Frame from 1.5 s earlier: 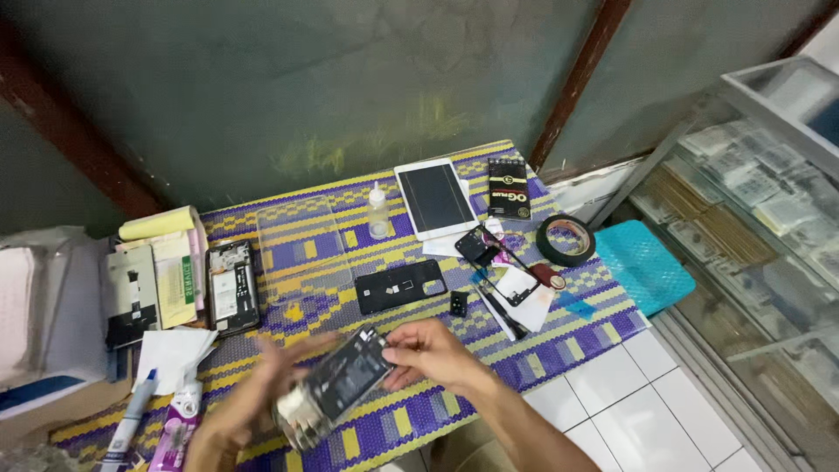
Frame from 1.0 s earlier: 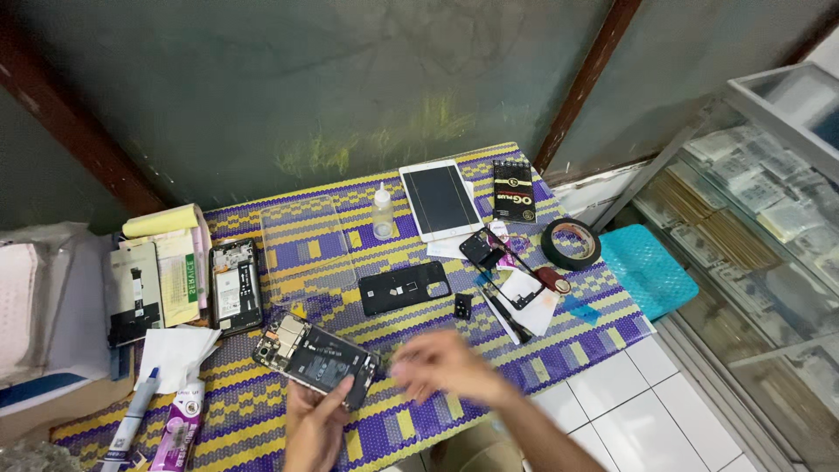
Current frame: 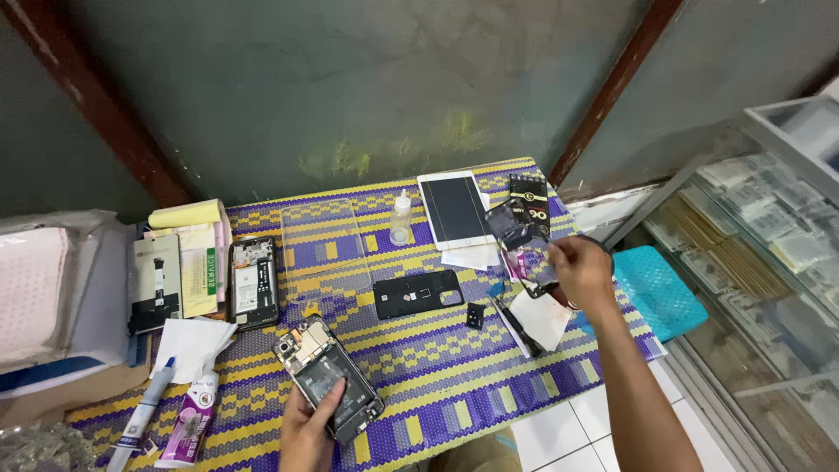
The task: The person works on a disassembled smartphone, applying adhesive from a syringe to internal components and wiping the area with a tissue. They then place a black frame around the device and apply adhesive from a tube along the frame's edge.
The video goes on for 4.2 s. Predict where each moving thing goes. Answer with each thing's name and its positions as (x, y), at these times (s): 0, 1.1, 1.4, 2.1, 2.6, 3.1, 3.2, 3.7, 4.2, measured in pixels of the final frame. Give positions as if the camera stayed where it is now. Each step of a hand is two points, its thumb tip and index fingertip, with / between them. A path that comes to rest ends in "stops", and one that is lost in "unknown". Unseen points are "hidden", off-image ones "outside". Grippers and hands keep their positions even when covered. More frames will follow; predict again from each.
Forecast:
opened smartphone body: (328, 378) (325, 377) (329, 376) (330, 377) (318, 380) (273, 387) (254, 388) (276, 390) (288, 365)
black plastic phone frame: (527, 248) (377, 369) (373, 372) (327, 380) (317, 380) (366, 343) (348, 352) (333, 354) (333, 354)
black tweezers: (520, 332) (520, 332) (520, 332) (520, 332) (520, 332) (520, 332) (520, 332) (520, 332) (510, 315)
black phone battery: (333, 384) (332, 385) (337, 384) (343, 388) (331, 389) (285, 391) (267, 393) (284, 395) (294, 372)
left hand: (341, 388)/(327, 368) (336, 388)/(332, 373) (342, 384)/(339, 372) (279, 392)/(318, 350) (260, 406)/(312, 352) (218, 419)/(255, 371) (204, 417)/(238, 369) (302, 414)/(276, 384) (301, 390)/(285, 357)
right hand: (553, 252)/(550, 262) (418, 387)/(406, 395) (416, 394)/(389, 388) (349, 440)/(377, 389) (335, 433)/(367, 385) (400, 371)/(378, 376) (381, 368)/(363, 385) (382, 361)/(379, 358) (508, 322)/(515, 328)

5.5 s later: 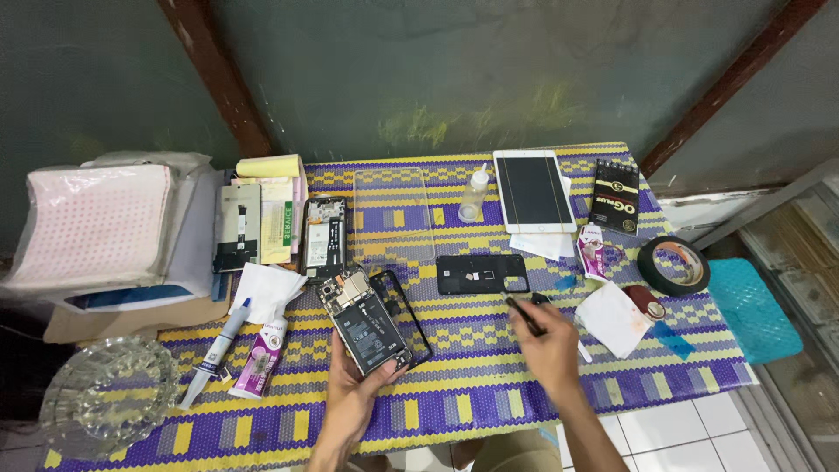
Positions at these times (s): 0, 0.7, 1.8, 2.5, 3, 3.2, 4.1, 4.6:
black tweezers: (526, 316) (519, 316) (435, 393) (435, 391) (435, 392) (431, 388) hidden hidden
left hand: (394, 374)/(351, 322) (395, 376)/(352, 323) (395, 377)/(359, 327) (395, 376)/(361, 327) (395, 376)/(361, 324) (394, 375)/(367, 328) (391, 373)/(354, 328) (383, 365)/(347, 323)
right hand: (513, 323)/(516, 304) (512, 323)/(514, 309) (431, 402)/(426, 383) (432, 401)/(425, 381) (431, 400)/(424, 382) (432, 400)/(422, 378) (404, 367)/(420, 378) (396, 371)/(414, 371)

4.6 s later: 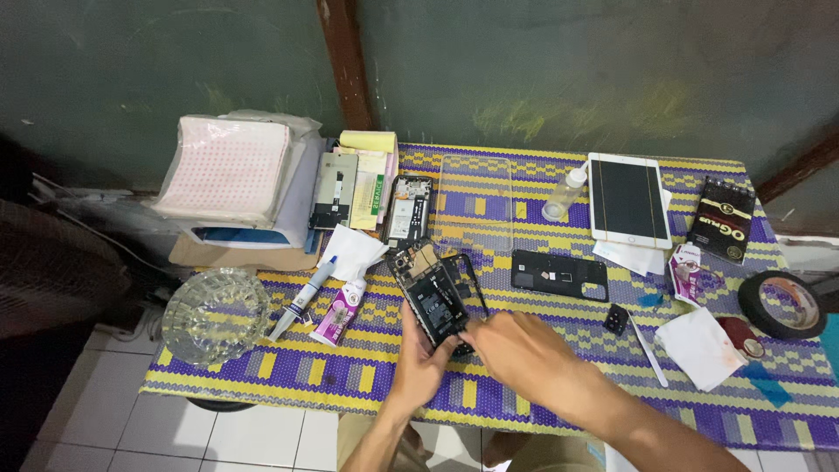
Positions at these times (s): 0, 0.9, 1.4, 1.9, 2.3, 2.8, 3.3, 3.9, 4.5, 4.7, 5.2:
opened smartphone body: (430, 298) (445, 295) (446, 295) (450, 297) (454, 294) (457, 299) (470, 309) (479, 320) (476, 326) stops
black tweezers: hidden hidden hidden hidden hidden (662, 304) (665, 322) (663, 332) stops
black phone battery: (437, 305) (450, 305) (452, 305) (455, 306) (459, 304) (461, 309) (474, 321) (480, 332) (476, 338) stops
left hand: (456, 338)/(426, 292) (470, 347)/(427, 297) (470, 343)/(447, 298) (473, 346)/(443, 296) (477, 343)/(452, 294) (461, 335)/(444, 294) (477, 345)/(462, 299) (484, 358)/(474, 314) (477, 349)/(476, 321) stops
right hand: (468, 346)/(484, 350) (480, 352)/(501, 367) (491, 354)/(492, 346) (486, 352)/(500, 361) (507, 363)/(504, 356) (651, 310)/(652, 288) (660, 335)/(666, 328) (518, 343)/(524, 301) (494, 322)/(490, 310) (491, 322)/(485, 309) (488, 321)/(488, 319)

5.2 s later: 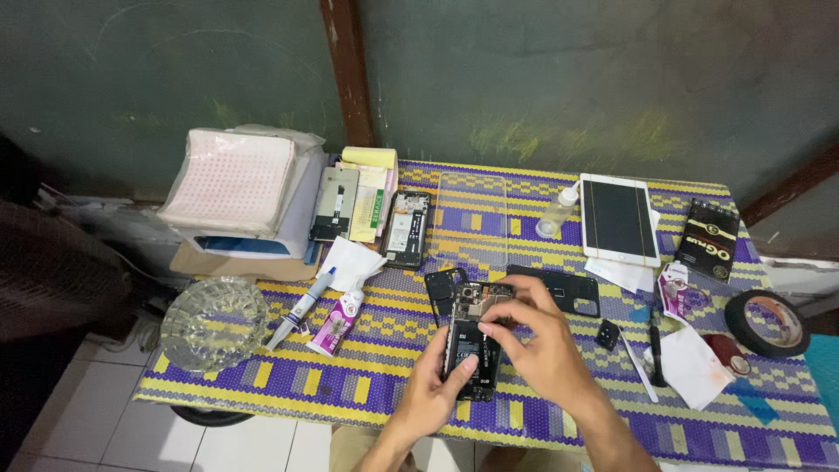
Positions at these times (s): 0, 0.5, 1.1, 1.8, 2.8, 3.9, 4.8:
opened smartphone body: (475, 341) (472, 339) (470, 338) (466, 333) (460, 330) (425, 338) (302, 359)
black phone battery: (473, 353) (471, 350) (469, 351) (465, 343) (494, 347) (520, 387) (531, 381)
purple and white adhesive tube: (334, 324) (334, 324) (334, 324) (334, 324) (334, 324) (334, 324) (371, 322)
left hand: (473, 363)/(475, 337) (470, 359)/(473, 336) (468, 358)/(476, 329) (471, 360)/(471, 330) (471, 368)/(438, 327) (449, 389)/(436, 337) (337, 403)/(315, 345)
right hand: (486, 332)/(487, 330) (493, 339)/(496, 329) (492, 332)/(491, 326) (499, 344)/(499, 349) (522, 361)/(521, 355) (539, 432)/(531, 416) (392, 325)/(364, 307)

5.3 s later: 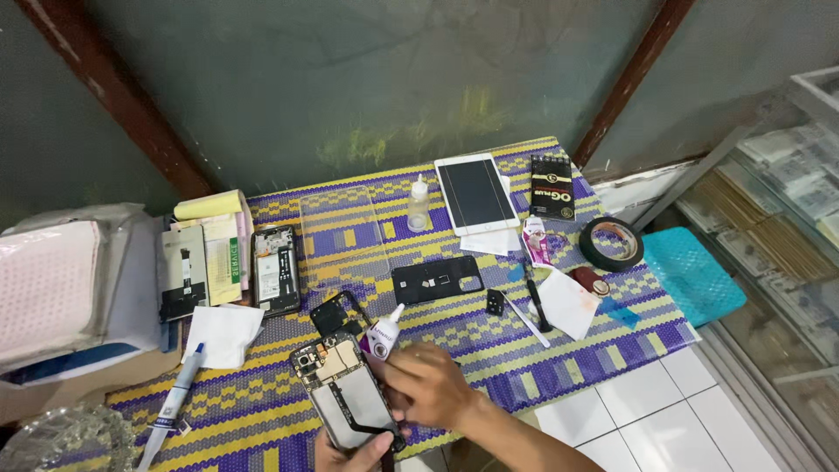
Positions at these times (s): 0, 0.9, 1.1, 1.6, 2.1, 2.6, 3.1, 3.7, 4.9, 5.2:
opened smartphone body: (346, 395) (342, 397) (348, 398) (378, 393) (379, 378) (384, 381) stops
purple and white adhesive tube: (380, 344) (384, 354) (384, 354) (417, 327) (454, 296) (406, 355) (399, 373) stops
left hand: (390, 440)/(390, 414) (378, 445)/(369, 408) (383, 446)/(377, 412) (409, 458)/(402, 405) (412, 436)/(396, 387) (422, 441)/(406, 385) (427, 446)/(406, 399) (430, 446)/(410, 390) stops
right hand: (387, 380)/(370, 368) (467, 315)/(463, 309) (460, 337)/(457, 330) (412, 367)/(414, 363) (478, 288)/(467, 262) (434, 300)/(409, 364) (401, 326)/(402, 390) (396, 331)/(406, 387) stops

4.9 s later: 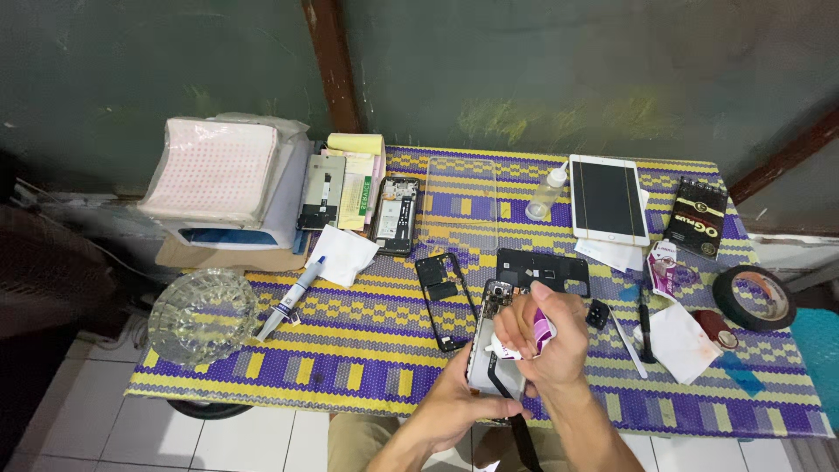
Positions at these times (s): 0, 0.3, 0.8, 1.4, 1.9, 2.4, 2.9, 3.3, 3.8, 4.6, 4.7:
purple and white adhesive tube: (535, 334) (535, 335) (520, 348) (576, 348) (563, 352) (561, 348) (564, 345) (565, 344) (557, 345) (550, 280) (531, 311)
left hand: (522, 417)/(513, 356) (522, 417)/(514, 359) (520, 413)/(512, 361) (512, 409)/(503, 352) (512, 410)/(507, 352) (510, 409)/(503, 353) (512, 410)/(507, 352) (512, 410)/(506, 351) (511, 409)/(503, 355) (506, 419)/(508, 379) (506, 408)/(501, 367)
right hand: (537, 295)/(532, 347) (535, 294)/(532, 348) (515, 322)/(511, 362) (595, 302)/(579, 362) (568, 310)/(559, 364) (565, 307)/(558, 360) (569, 304)/(562, 357) (568, 302)/(563, 355) (562, 312)/(549, 359) (574, 288)/(574, 279) (543, 308)/(529, 309)

